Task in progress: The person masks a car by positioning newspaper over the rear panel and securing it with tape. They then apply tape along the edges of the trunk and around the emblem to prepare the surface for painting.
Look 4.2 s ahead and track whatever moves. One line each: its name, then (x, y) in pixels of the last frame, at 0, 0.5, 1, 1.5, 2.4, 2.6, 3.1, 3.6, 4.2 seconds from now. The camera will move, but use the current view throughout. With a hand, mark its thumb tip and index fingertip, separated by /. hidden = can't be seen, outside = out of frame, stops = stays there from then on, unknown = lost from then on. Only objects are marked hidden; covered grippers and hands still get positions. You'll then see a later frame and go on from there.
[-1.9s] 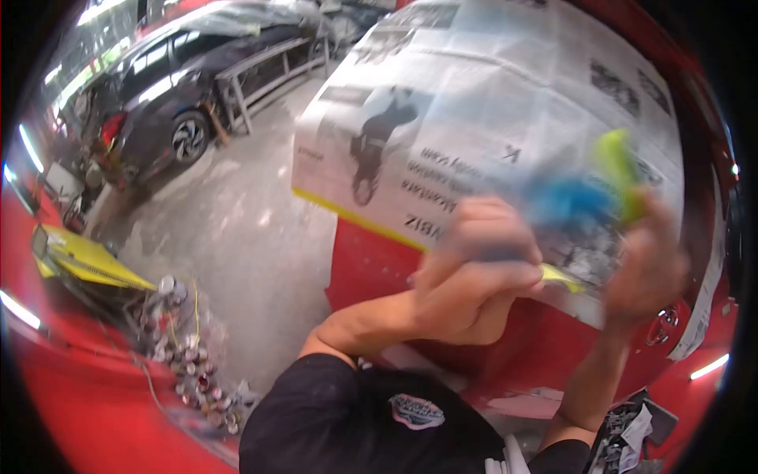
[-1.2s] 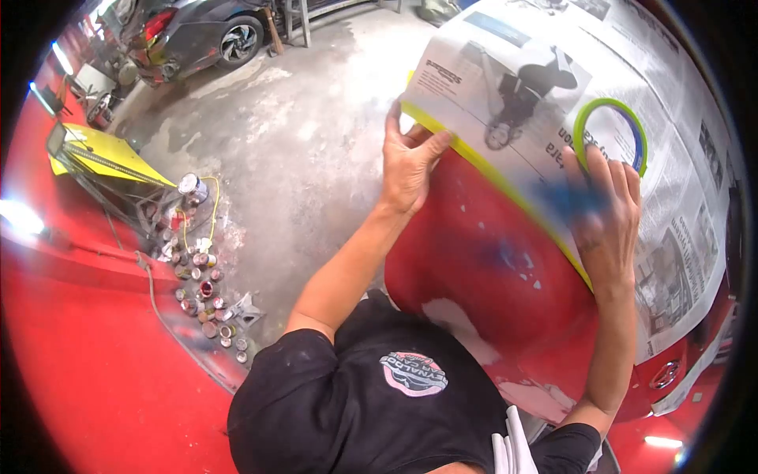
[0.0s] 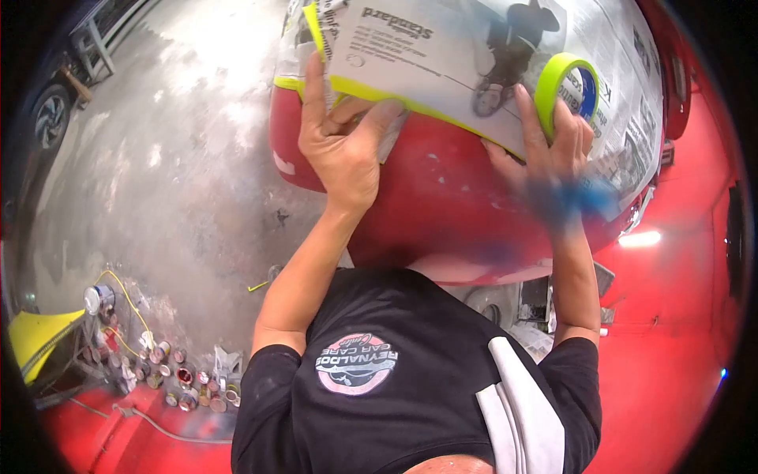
neon yellow masking tape roll: (567, 95) (498, 29) (622, 178) (590, 57) outside outside (375, 6) (380, 8) (390, 9)
Tech Showbiz newspaper sheet: (557, 59) (564, 66) (539, 80) (527, 17) (510, 75) (503, 72) (497, 77) (493, 69) (499, 75)
short yellow tape strip: (314, 28) (315, 21) (318, 17) (291, 38) (339, 27) (338, 46) (353, 34) (361, 33) (369, 35)
left hand: (392, 105)/(316, 56) (386, 99)/(314, 53) (394, 97)/(325, 52) (367, 93)/(299, 61) (380, 93)/(347, 51) (369, 100)/(347, 66) (378, 110)/(351, 58) (379, 109)/(359, 55) (385, 109)/(367, 56)
right hand: (499, 142)/(516, 90) (432, 104)/(429, 32) (557, 190)/(596, 164) (544, 94)/(529, 54) (370, 41)/(370, 26) (376, 40)/(371, 28) (406, 50)/(397, 43) (404, 48)/(401, 46) (416, 51)/(410, 47)

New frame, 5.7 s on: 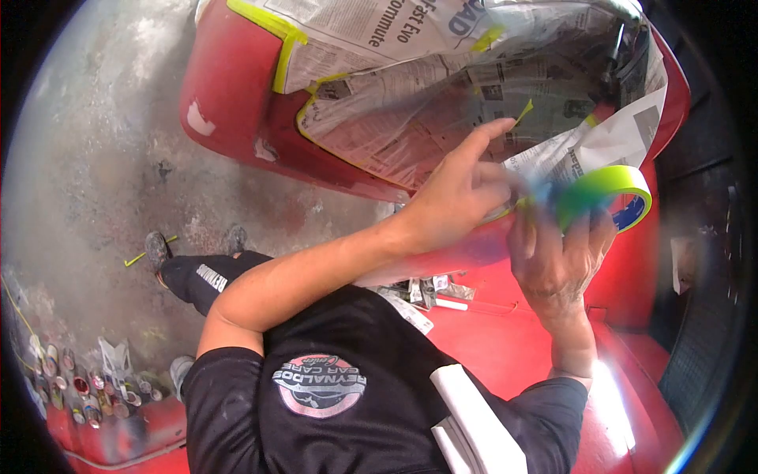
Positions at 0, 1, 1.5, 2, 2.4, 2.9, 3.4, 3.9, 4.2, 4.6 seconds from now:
neon yellow masking tape roll: (606, 199) (679, 160) (666, 84) (660, 80) (660, 78) (664, 82) (665, 84) (665, 85) (698, 124) (690, 180)
Tech Showbiz newspaper sheet: (586, 152) (623, 138) (610, 142) (614, 131) (608, 129) (604, 130) (607, 130) (610, 130) (625, 136) (624, 150)
short yellow tape strip: (523, 113) (596, 35) (576, 7) (615, 28) (623, 60) (611, 60) (625, 69) (624, 68) hidden hidden
left hand: (513, 199)/(505, 125) (610, 121)/(578, 47) (607, 88)/(564, 25) (605, 11)/(590, 14) (623, 50)/(605, 42) (624, 68)/(611, 58) (625, 76)/(616, 64) (618, 64)/(626, 82) (640, 68)/(622, 86) (604, 88)/(584, 61)
right hand: (528, 217)/(538, 198) (650, 165)/(652, 133) (641, 95)/(635, 64) (641, 92)/(649, 58) (640, 93)/(649, 53) (640, 92)/(654, 53) (641, 93)/(657, 56) (642, 95)/(657, 58) (685, 136)/(694, 102) (683, 201)/(703, 176)

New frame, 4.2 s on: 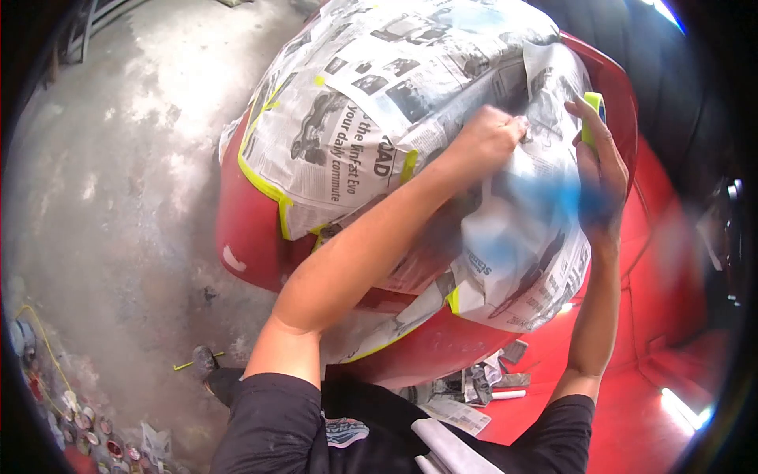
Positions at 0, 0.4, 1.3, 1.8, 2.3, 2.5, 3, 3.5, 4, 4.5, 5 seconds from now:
neon yellow masking tape roll: (593, 120) (596, 191) (506, 295) (446, 261) (410, 267) (387, 276) (363, 285) (387, 303) (442, 257) (525, 183) (513, 173)
Tech Showbiz newspaper sheet: (541, 190) (532, 208) (554, 195) (554, 195) (554, 195) (554, 195) (554, 195) (554, 195) (554, 195) (513, 217) (518, 217)
short yellow tape strip: hidden hidden hidden hidden hidden hidden hidden hidden (415, 321) (435, 243) (460, 203)
left hand: (523, 116)/(519, 145) (476, 172)/(468, 153) (478, 321)/(503, 278) (442, 314)/(466, 297) (411, 319)/(432, 306) (395, 327)/(408, 311) (375, 328)/(382, 308) (352, 323)/(353, 286) (394, 336)/(381, 336) (416, 233)/(424, 234) (474, 242)/(455, 211)
right hand: (586, 146)/(578, 101) (598, 218)/(608, 174) (535, 311)/(554, 280) (504, 295)/(514, 287) (465, 291)/(475, 286) (443, 302)/(452, 295) (412, 301)/(422, 298) (407, 333)/(402, 317) (469, 309)/(457, 281) (517, 254)/(497, 234) (513, 245)/(491, 229)

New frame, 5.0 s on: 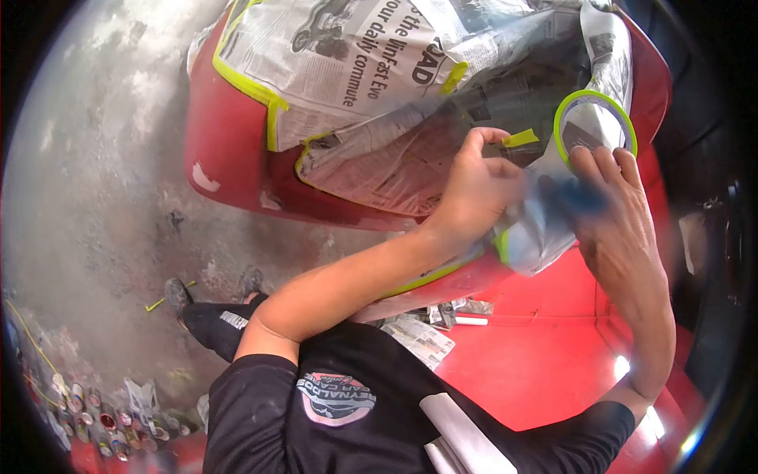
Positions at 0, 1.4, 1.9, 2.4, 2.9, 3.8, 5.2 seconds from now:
neon yellow masking tape roll: (595, 130) (654, 149) (654, 217) (644, 246) (632, 275) (657, 253) (656, 242)
Tech Showbiz newspaper sheet: (559, 166) (574, 156) (569, 149) (564, 144) (535, 125) stops
left hand: (535, 187)/(508, 144) (555, 181)/(549, 173) (550, 178)/(545, 145) (551, 171)/(548, 165) (584, 197)/(592, 171) (628, 276)/(647, 276) (629, 249)/(644, 243)
right hand: (578, 203)/(558, 180) (618, 202)/(610, 168) (619, 255)/(620, 227) (610, 281)/(618, 257) (615, 300)/(636, 284) (647, 287)/(656, 289) (646, 259)/(647, 262)

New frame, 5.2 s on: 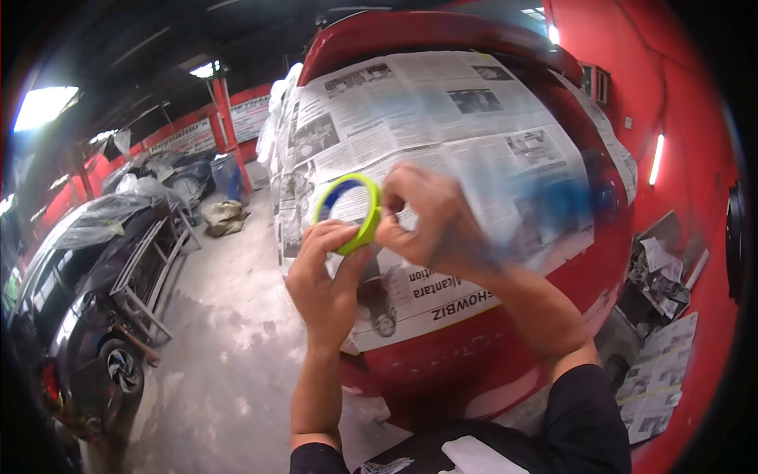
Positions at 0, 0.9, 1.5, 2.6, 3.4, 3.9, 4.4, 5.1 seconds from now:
neon yellow masking tape roll: (348, 213) (375, 146) (433, 62) (392, 48) (429, 24) (642, 299) (615, 321) (650, 307)
Tech Showbiz newspaper sheet: (456, 160) (456, 160) (423, 185) (424, 192) (428, 190) (467, 159) stops
red car tailgate: (497, 344) (497, 344) (497, 344) (497, 344) (497, 344) (497, 344) (581, 294) (576, 277)
left hand: (368, 249)/(354, 231) (348, 168)/(340, 160) (324, 62)/(324, 65) (326, 68)/(324, 67) (326, 85)/(320, 75) (495, 392)/(528, 378) (549, 404)/(573, 383) (614, 319)/(621, 302)
right hand: (391, 210)/(400, 204) (388, 172)/(388, 161) (427, 76)/(421, 67) (362, 71)/(353, 69) (415, 41)/(400, 37) (635, 299)/(633, 290) (598, 333)/(603, 314) (658, 316)/(650, 298)

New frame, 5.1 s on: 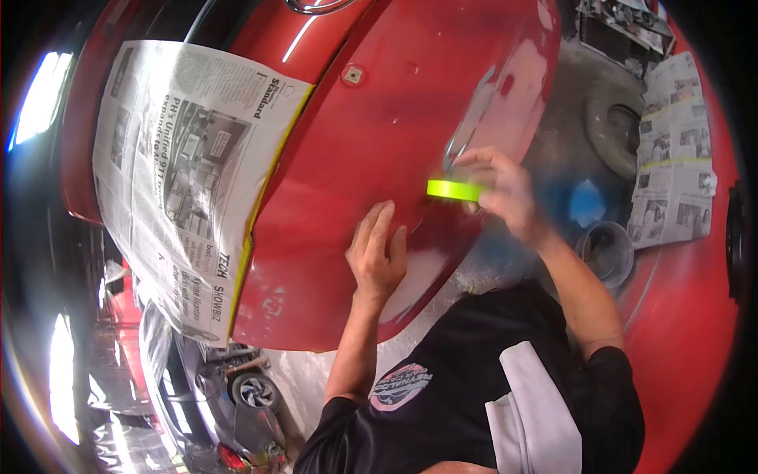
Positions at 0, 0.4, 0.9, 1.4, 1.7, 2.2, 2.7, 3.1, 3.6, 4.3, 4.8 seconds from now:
neon yellow masking tape roll: (455, 190) (458, 200) (527, 105) (514, 122) (479, 157) (414, 156) (421, 151) (427, 150) (433, 142) (441, 134) (434, 129)
red car tailgate: (385, 142) (396, 119) (413, 106) (405, 105) (405, 88) stops
left hand: (396, 226)/(391, 204) (440, 235)/(416, 199) (484, 256)/(490, 232) (491, 266)/(495, 243) (474, 210)/(441, 178) (440, 183)/(421, 166) (446, 178)/(429, 164) (443, 180)/(426, 165) (450, 178)/(432, 162) (469, 163)/(460, 148) (460, 163)/(454, 145)
right hand: (486, 198)/(458, 166) (480, 204)/(453, 185) (523, 145)/(514, 127) (541, 146)/(526, 127) (511, 140)/(458, 133) (445, 128)/(438, 118) (452, 133)/(450, 120) (457, 129)/(453, 120) (465, 131)/(459, 116) (482, 137)/(482, 121) (477, 124)/(476, 116)

